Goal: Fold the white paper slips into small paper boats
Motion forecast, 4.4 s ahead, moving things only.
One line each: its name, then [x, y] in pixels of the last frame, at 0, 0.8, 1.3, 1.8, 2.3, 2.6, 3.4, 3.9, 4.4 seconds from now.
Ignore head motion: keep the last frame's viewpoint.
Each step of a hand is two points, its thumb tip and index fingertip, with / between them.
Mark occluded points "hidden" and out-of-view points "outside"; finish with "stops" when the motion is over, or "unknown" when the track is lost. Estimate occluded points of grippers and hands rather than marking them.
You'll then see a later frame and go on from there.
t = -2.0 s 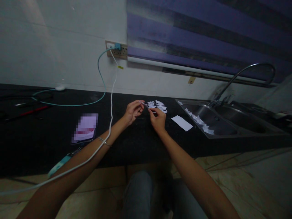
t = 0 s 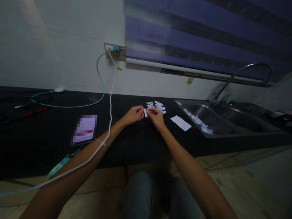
small folded white paper boat: [146, 113] [143, 113] [145, 111] [144, 113] [146, 113] [145, 114] [143, 115] [140, 111] [143, 114]
left hand: [146, 110]/[143, 116] [143, 106]/[140, 110] [144, 107]/[141, 112] [145, 111]/[143, 115] [143, 116]/[143, 118] [143, 114]/[142, 116] [145, 107]/[145, 119] [146, 113]/[141, 119] [145, 109]/[142, 119]
right hand: [146, 112]/[147, 111] [147, 109]/[145, 111] [147, 111]/[148, 110] [144, 113]/[145, 113] [145, 115]/[146, 118] [148, 114]/[148, 117] [145, 114]/[143, 115] [143, 114]/[142, 110] [141, 117]/[142, 108]

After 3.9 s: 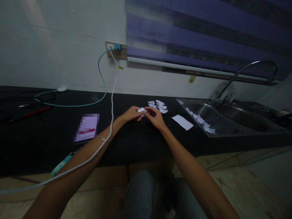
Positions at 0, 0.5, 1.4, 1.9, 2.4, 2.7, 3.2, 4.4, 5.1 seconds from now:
small folded white paper boat: [141, 110] [144, 113] [146, 108] [146, 108] [146, 110] stops
left hand: [148, 112]/[142, 118] [147, 108]/[143, 118] [146, 110]/[145, 107] stops
right hand: [145, 113]/[143, 109] [142, 116]/[143, 107] [148, 108]/[148, 108] [148, 110]/[148, 108] [149, 109]/[148, 109] [148, 109]/[150, 109] [150, 108]/[150, 108] [148, 109]/[148, 111] [148, 110]/[149, 107]

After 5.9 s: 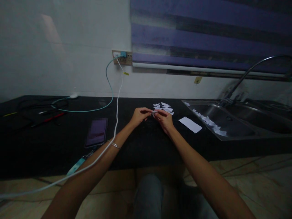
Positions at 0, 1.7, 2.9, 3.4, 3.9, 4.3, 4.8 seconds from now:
small folded white paper boat: [154, 113] [132, 105] [152, 115] [152, 116] [153, 115] [153, 117] [150, 114]
left hand: [152, 114]/[153, 112] [136, 105]/[135, 111] [153, 115]/[152, 121] [150, 117]/[149, 120] [154, 110]/[152, 123] [155, 113]/[153, 122] [154, 113]/[149, 123]
right hand: [155, 113]/[156, 111] [155, 112]/[155, 109] [152, 113]/[154, 116] [154, 116]/[155, 119] [153, 116]/[153, 118] [153, 116]/[152, 118] [152, 115]/[150, 115]

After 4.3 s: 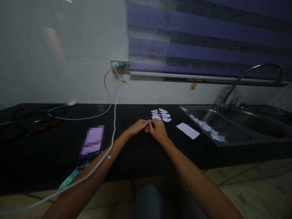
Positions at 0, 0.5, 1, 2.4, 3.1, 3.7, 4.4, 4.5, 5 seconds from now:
small folded white paper boat: [150, 123] [147, 121] [148, 122] [150, 119] [144, 119] [146, 123] [146, 126] [146, 126] [147, 120]
right hand: [150, 123]/[149, 125] [149, 122]/[147, 121] [149, 122]/[149, 122] [151, 117]/[151, 117] [148, 121]/[147, 121] [147, 124]/[146, 125] [146, 125]/[148, 130] [146, 125]/[148, 129] [149, 120]/[150, 124]

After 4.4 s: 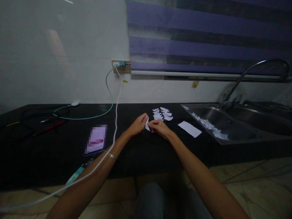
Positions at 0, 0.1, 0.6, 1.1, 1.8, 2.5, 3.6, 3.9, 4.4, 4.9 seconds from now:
small folded white paper boat: [147, 125] [147, 125] [149, 119] [149, 121] [149, 121] [148, 122] [148, 121] [150, 121] [151, 121] [145, 109]
left hand: [148, 116]/[147, 122] [148, 116]/[147, 121] [150, 117]/[146, 120] [149, 117]/[148, 124] [150, 118]/[148, 124] [149, 119]/[147, 124] [149, 117]/[147, 126] [149, 118]/[146, 129] [151, 119]/[149, 125] [148, 121]/[147, 125]
right hand: [147, 124]/[150, 128] [147, 124]/[149, 128] [150, 119]/[151, 123] [149, 121]/[149, 123] [149, 120]/[149, 125] [147, 120]/[149, 125] [149, 121]/[149, 120] [150, 122]/[150, 122] [153, 123]/[152, 125] [149, 110]/[146, 111]

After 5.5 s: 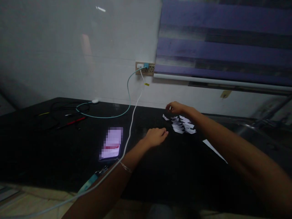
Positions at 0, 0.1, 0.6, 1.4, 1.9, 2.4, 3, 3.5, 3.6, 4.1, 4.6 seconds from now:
white paper slip: [214, 150] [214, 150] [216, 145] [224, 149] [220, 144] [164, 129] [163, 126] stops
left hand: [168, 133]/[165, 135] [168, 133]/[165, 136] [168, 134]/[165, 136] [168, 134]/[165, 136] [170, 131]/[167, 135] [165, 124]/[173, 129] [165, 119]/[165, 129] [169, 126]/[166, 128] [169, 126]/[166, 128] [168, 126]/[164, 132] [167, 127]/[161, 135]
right hand: [172, 113]/[167, 111] [177, 114]/[173, 112] [217, 151]/[212, 145] [223, 144]/[222, 146] [216, 137]/[218, 140] [167, 125]/[165, 123] [167, 126]/[166, 128] [166, 129]/[164, 131] [165, 129]/[164, 130] [167, 128]/[166, 131] [167, 129]/[167, 131]

